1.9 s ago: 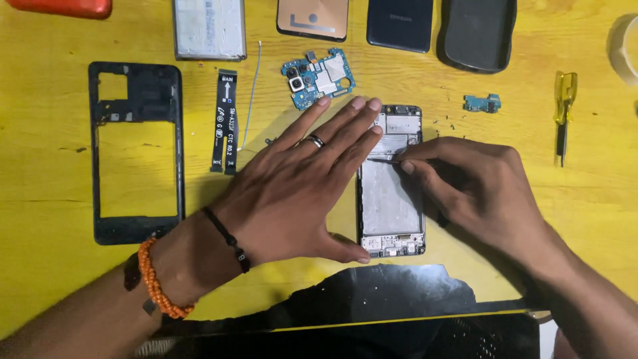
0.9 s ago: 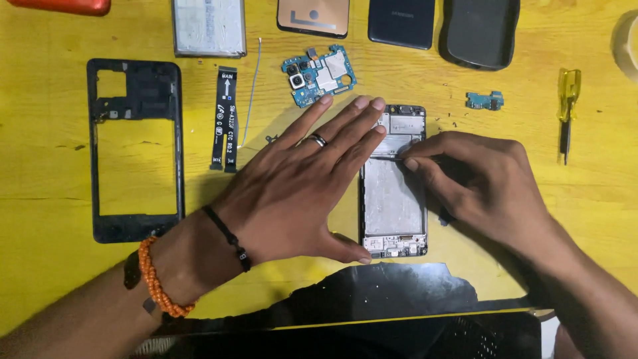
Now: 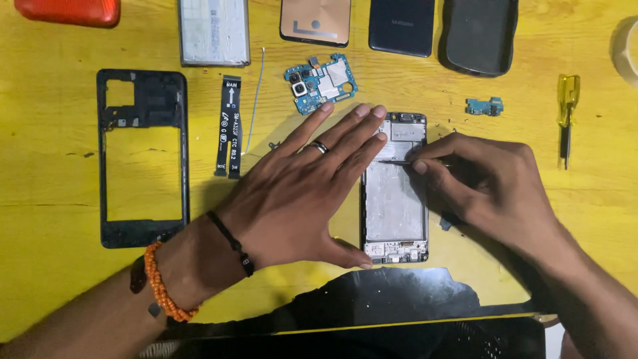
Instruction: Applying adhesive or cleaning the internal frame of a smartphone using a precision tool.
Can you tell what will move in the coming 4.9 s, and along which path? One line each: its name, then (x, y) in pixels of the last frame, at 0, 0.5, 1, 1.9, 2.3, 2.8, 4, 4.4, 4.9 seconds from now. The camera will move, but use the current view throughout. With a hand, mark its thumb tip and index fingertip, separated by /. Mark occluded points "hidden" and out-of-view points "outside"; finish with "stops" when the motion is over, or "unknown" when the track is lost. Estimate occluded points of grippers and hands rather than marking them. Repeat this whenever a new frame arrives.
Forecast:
right hand: (420, 170)/(414, 162) (422, 174)/(420, 177) (423, 174)/(419, 172) (419, 171)/(418, 174) (415, 174)/(414, 178) (412, 172)/(411, 171) (412, 173)/(412, 174) (418, 171)/(416, 172) (422, 175)/(418, 177)

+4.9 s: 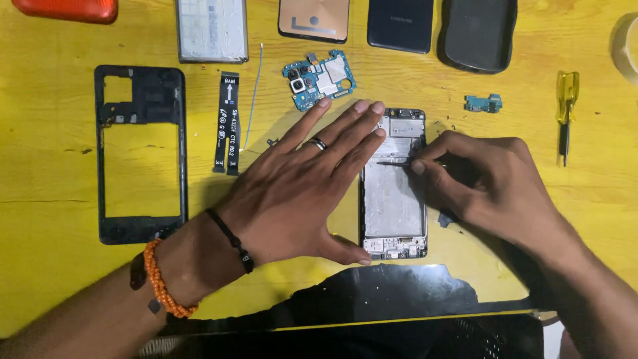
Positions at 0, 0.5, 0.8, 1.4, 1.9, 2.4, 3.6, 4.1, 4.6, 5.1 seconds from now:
right hand: (421, 171)/(416, 173) (418, 169)/(415, 174) (419, 170)/(416, 171) (414, 171)/(408, 165) (434, 167)/(414, 157) (437, 175)/(411, 165) (438, 189)/(416, 155) (482, 188)/(433, 165) (441, 192)/(433, 162) (459, 195)/(424, 161)

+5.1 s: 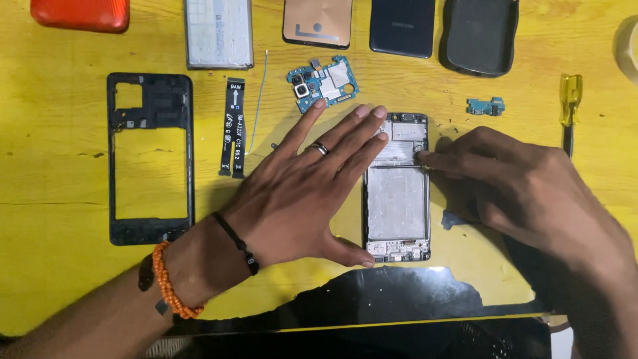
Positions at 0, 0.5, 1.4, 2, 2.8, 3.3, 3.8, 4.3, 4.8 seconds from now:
right hand: (461, 198)/(426, 164) (442, 189)/(430, 158) (448, 182)/(420, 155) (456, 202)/(431, 148) (456, 190)/(431, 156) (441, 185)/(426, 150) (449, 184)/(428, 150) (453, 186)/(430, 145) (444, 188)/(427, 158)

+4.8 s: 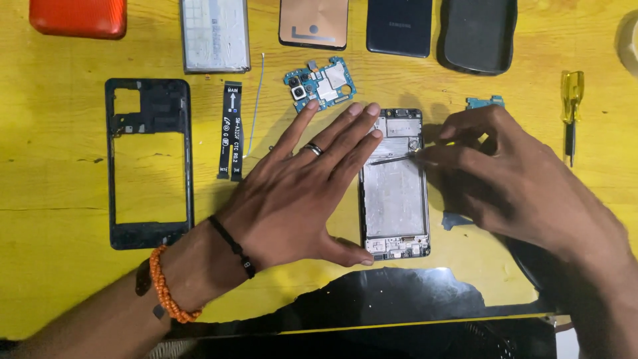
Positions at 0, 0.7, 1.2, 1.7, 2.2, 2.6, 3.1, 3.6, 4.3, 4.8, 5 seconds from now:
small precision screwdriver with yellow handle: (415, 156) (418, 157) (414, 147) (413, 146) (412, 147) (412, 151) (407, 163) (410, 166) (412, 161) (414, 169) (417, 170)
right hand: (440, 188)/(421, 159) (447, 177)/(415, 143) (429, 148)/(420, 136) (423, 149)/(415, 134) (426, 140)/(414, 134) (436, 158)/(421, 141) (450, 169)/(412, 154) (420, 173)/(409, 167) (412, 170)/(413, 153) (445, 173)/(420, 176) (426, 173)/(420, 171)

